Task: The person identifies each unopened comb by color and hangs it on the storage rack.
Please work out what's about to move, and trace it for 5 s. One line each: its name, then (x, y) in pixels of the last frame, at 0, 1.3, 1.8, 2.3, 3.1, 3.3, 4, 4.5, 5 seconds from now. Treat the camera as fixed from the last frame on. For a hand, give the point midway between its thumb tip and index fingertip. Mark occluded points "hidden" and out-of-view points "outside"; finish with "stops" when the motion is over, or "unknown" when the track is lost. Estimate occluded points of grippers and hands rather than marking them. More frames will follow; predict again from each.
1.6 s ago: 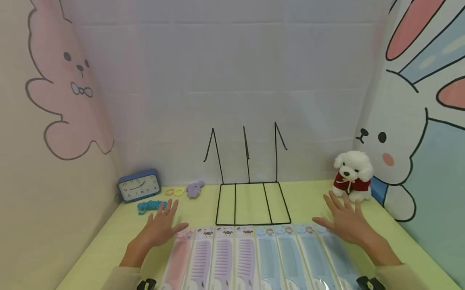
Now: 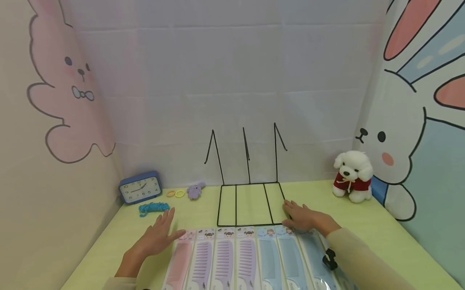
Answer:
pink packaged comb: (179, 264) (178, 266) (180, 265) (176, 263) (179, 239) (185, 239) (200, 218) (205, 212) (208, 204)
left hand: (177, 220) (181, 248) (182, 254) (177, 248) (178, 220) (183, 218) (192, 199) (197, 193) (201, 186)

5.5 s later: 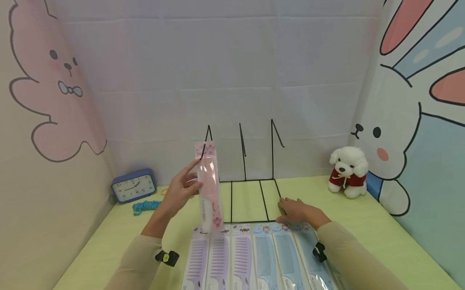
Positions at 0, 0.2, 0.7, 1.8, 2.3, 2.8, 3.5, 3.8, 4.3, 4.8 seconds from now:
pink packaged comb: (209, 188) (212, 180) (213, 172) (207, 155) stops
left hand: (200, 171) (202, 166) (203, 157) (202, 151) (195, 154) (196, 176) (201, 231) (201, 240) (201, 246) (199, 247)

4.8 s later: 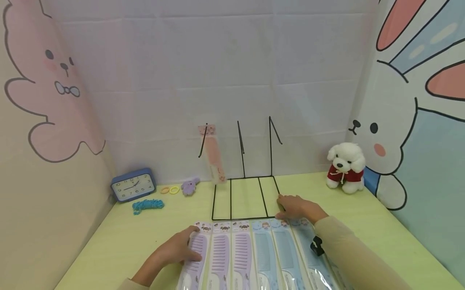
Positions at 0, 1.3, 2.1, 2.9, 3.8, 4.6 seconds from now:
purple packaged comb: (195, 259) (201, 238) (231, 212) (239, 208) (245, 195) (244, 171)
left hand: (199, 244) (204, 222) (229, 194) (236, 191) (240, 177) (238, 159)

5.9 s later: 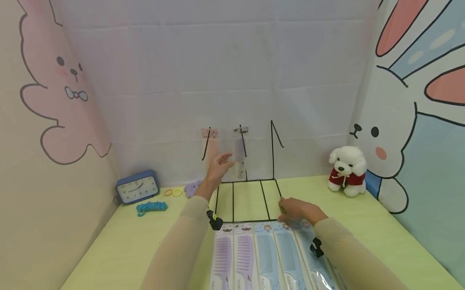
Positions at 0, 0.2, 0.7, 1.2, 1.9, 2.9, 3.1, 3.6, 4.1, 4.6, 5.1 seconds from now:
purple packaged comb: (223, 260) (223, 260) (223, 260) (221, 258) (222, 260) (210, 247) (209, 242) (228, 216) (245, 204) (247, 201) (249, 190)
left hand: (232, 158) (229, 169) (225, 208) (220, 240) (223, 252) (213, 240) (213, 233) (226, 207) (240, 196) (242, 190) (244, 180)

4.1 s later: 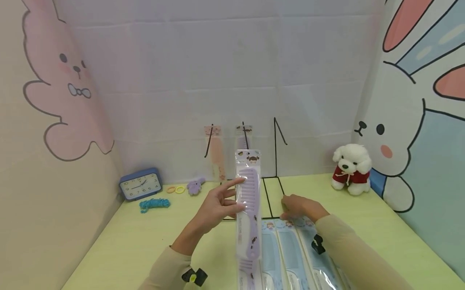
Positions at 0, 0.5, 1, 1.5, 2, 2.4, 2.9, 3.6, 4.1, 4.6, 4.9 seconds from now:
purple packaged comb: (248, 204) (251, 200) (253, 189) (250, 173) (249, 165) (247, 160) (243, 155) stops
purple packaged comb: (248, 273) (248, 273) (248, 273) (248, 273) (248, 273) (248, 273) (248, 273) (248, 273) (248, 273) (248, 261) (243, 261)
left hand: (243, 194) (245, 189) (247, 178) (243, 164) (242, 159) (241, 159) (236, 159) (230, 170) (236, 210) (244, 236) (245, 238)

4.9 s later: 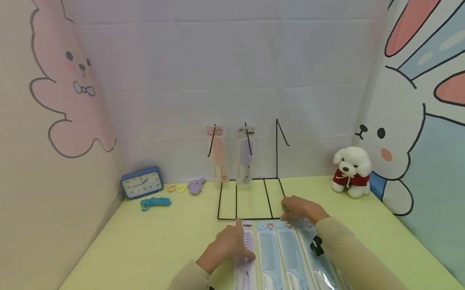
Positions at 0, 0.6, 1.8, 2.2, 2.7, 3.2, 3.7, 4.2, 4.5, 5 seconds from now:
purple packaged comb: (246, 258) (239, 256) (246, 221) (253, 208) (254, 203) (254, 190) (251, 175) (249, 166) (248, 163) (246, 158)
left hand: (246, 238) (240, 243) (241, 203) (247, 190) (245, 185) (245, 176) (244, 163) (244, 157) stops

